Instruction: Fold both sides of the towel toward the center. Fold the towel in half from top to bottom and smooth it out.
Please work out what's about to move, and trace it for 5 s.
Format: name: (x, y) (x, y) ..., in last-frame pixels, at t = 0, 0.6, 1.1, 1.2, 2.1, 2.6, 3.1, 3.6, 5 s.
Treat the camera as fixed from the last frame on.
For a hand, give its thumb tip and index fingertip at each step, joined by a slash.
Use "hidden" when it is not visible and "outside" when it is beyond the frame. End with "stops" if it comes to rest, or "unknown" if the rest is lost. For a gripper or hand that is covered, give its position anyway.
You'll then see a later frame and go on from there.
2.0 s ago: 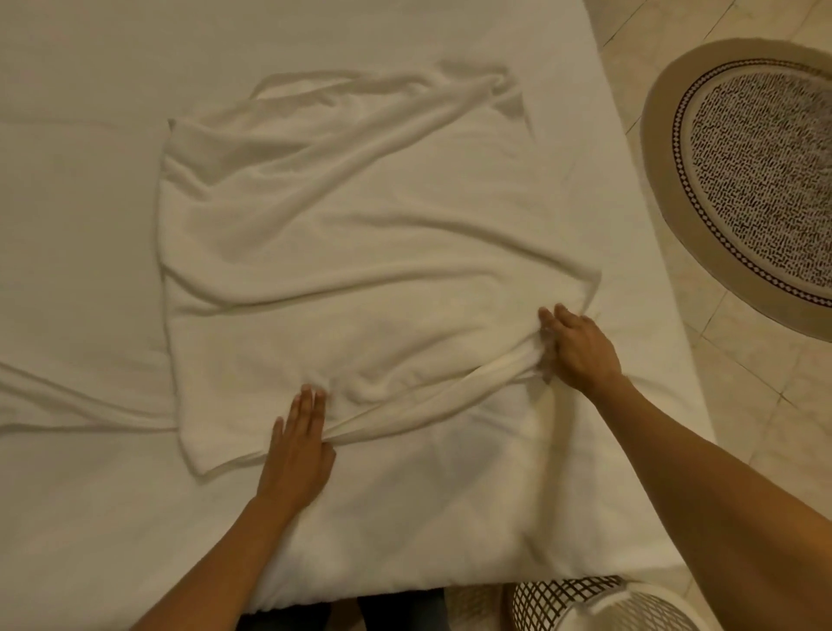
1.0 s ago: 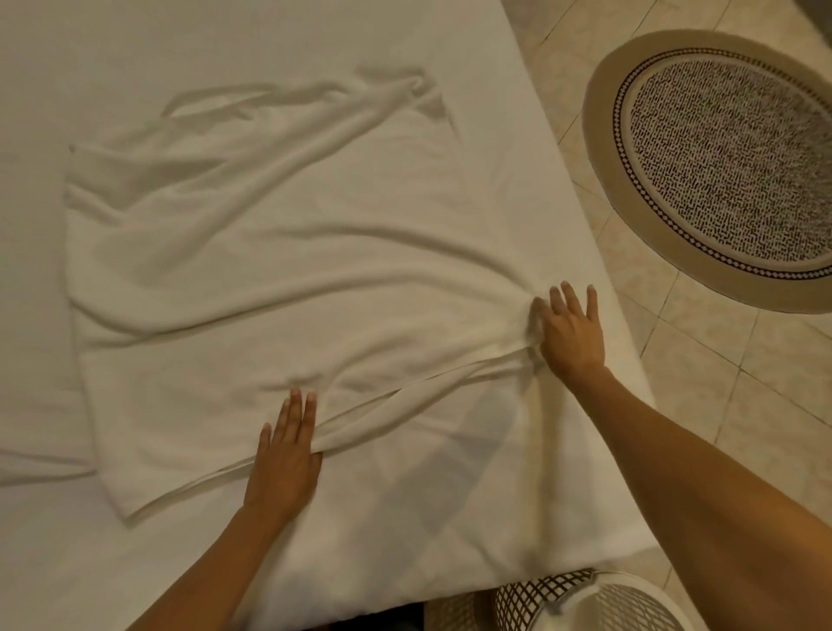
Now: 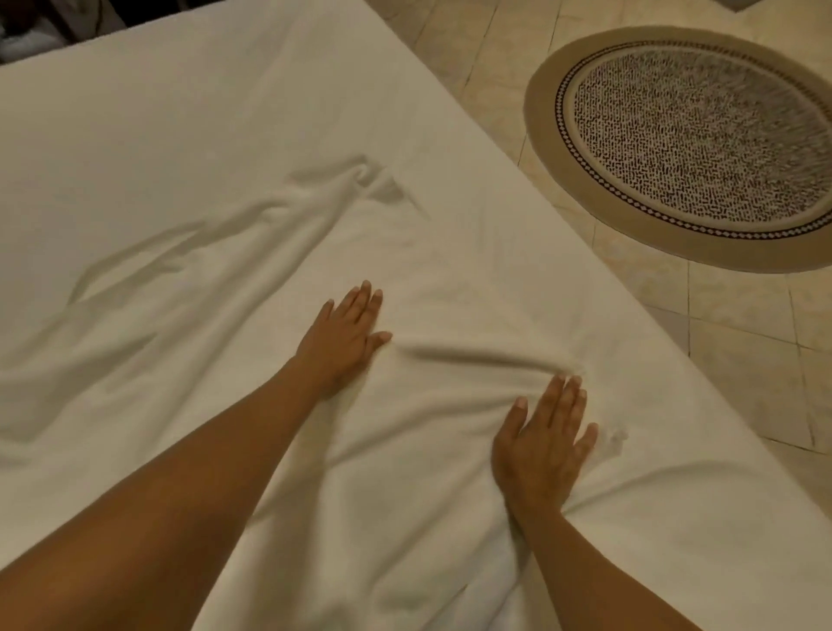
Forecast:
white towel: (299, 416) (360, 354) (361, 363) (353, 367) (294, 401) (193, 504) (73, 580) (93, 588) (132, 552)
left hand: (385, 329)/(377, 287) (413, 228)/(427, 189) (389, 205)/(401, 197) (380, 205)/(392, 203) (263, 213)/(270, 214) (89, 314)/(120, 270) outside outside (40, 628)/(28, 569)
right hand: (525, 405)/(565, 382) (523, 409)/(562, 388) (531, 404)/(564, 380) (529, 398)/(562, 370) (493, 434)/(495, 414) (353, 629)/(354, 533) outside outside outside

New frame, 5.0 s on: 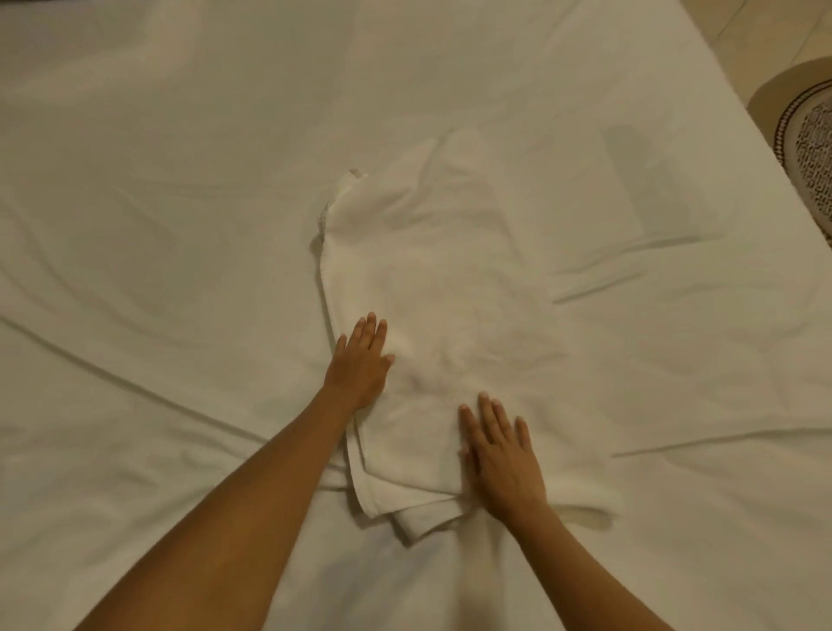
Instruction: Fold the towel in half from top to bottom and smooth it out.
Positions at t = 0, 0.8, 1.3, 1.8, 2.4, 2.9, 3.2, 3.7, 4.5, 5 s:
white towel: (449, 332) (447, 331) (447, 319) (449, 327) (454, 403) (437, 323) (432, 271) (425, 258) (420, 268) (411, 263)
left hand: (391, 352)/(381, 318) (454, 524)/(423, 452) (398, 515)/(409, 459) (387, 506)/(405, 451) outside/(413, 575) (327, 415)/(364, 352) (321, 231)/(349, 180) (385, 207)/(366, 171) (385, 238)/(367, 212) (401, 327)/(373, 304)
right hand: (471, 453)/(471, 424) (561, 519)/(550, 448) (571, 482)/(535, 416) (583, 483)/(542, 431) outside/(573, 564) (580, 358)/(544, 315) (532, 218)/(505, 178) (462, 199)/(462, 158) (459, 226)/(462, 201) (477, 309)/(482, 274)

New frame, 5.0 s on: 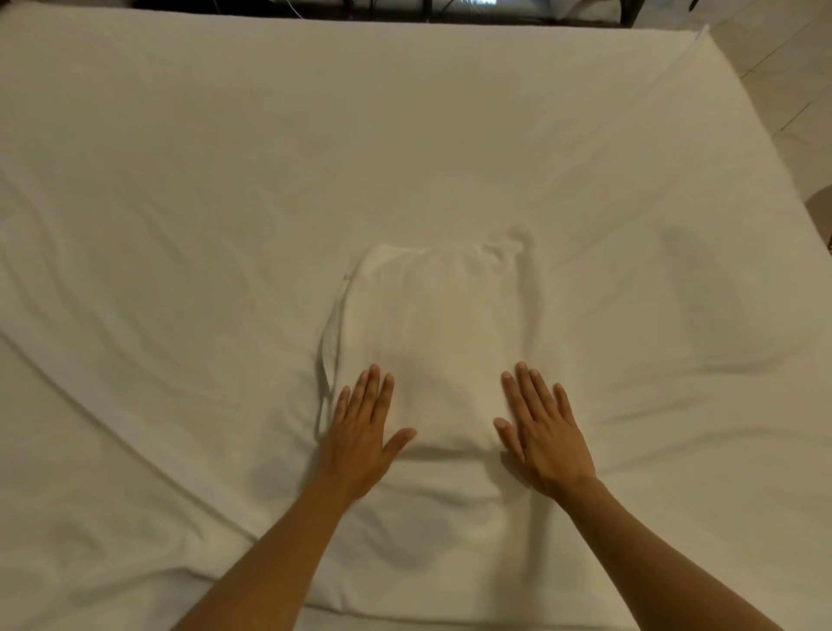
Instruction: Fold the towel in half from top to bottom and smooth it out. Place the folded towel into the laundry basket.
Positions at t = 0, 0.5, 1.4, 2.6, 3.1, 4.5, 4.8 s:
white towel: (435, 349) (438, 338) (473, 538) (488, 567) (482, 563) outside hidden
left hand: (412, 423)/(386, 383) (356, 441)/(376, 383) outside (532, 481)/(581, 409) (517, 453)/(552, 412) outside/(674, 626) unknown
right hand: (502, 417)/(511, 374) (530, 442)/(519, 384) outside/(593, 573) (583, 559)/(630, 521) (576, 550)/(618, 523) outside unknown

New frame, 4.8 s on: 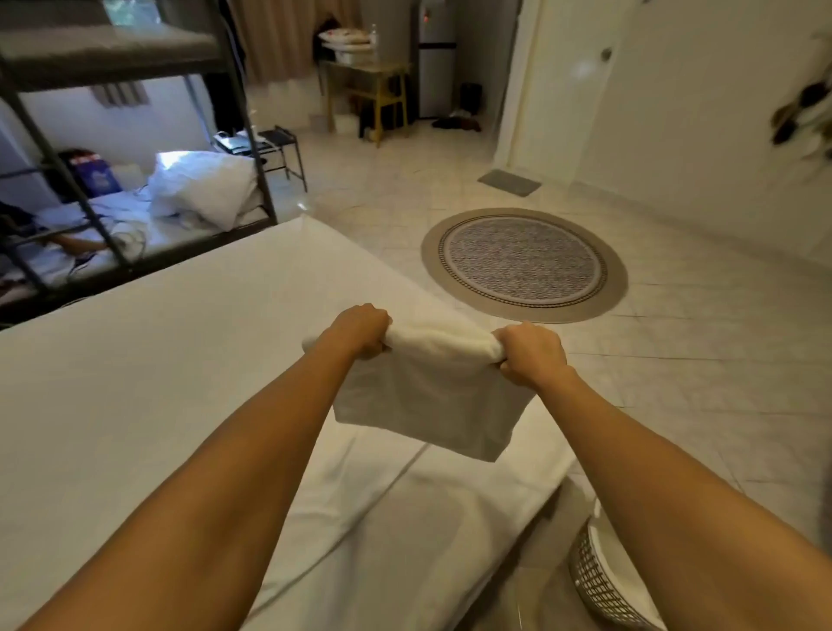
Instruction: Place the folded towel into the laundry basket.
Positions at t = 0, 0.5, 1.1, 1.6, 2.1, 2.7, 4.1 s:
white towel: (429, 384) (637, 396) (735, 455) (754, 486) (715, 516) (665, 544) (639, 566)
left hand: (386, 344)/(385, 331) (588, 352)/(597, 337) (690, 407)/(705, 388) (726, 453)/(715, 440) (711, 499)/(708, 503) (633, 515)/(653, 543) (635, 561)/(626, 553)
right hand: (507, 361)/(500, 353) (727, 408)/(714, 378) outside/(824, 457) (828, 522)/(828, 499) (748, 539)/(762, 524) (690, 572)/(683, 535) (648, 579)/(649, 581)

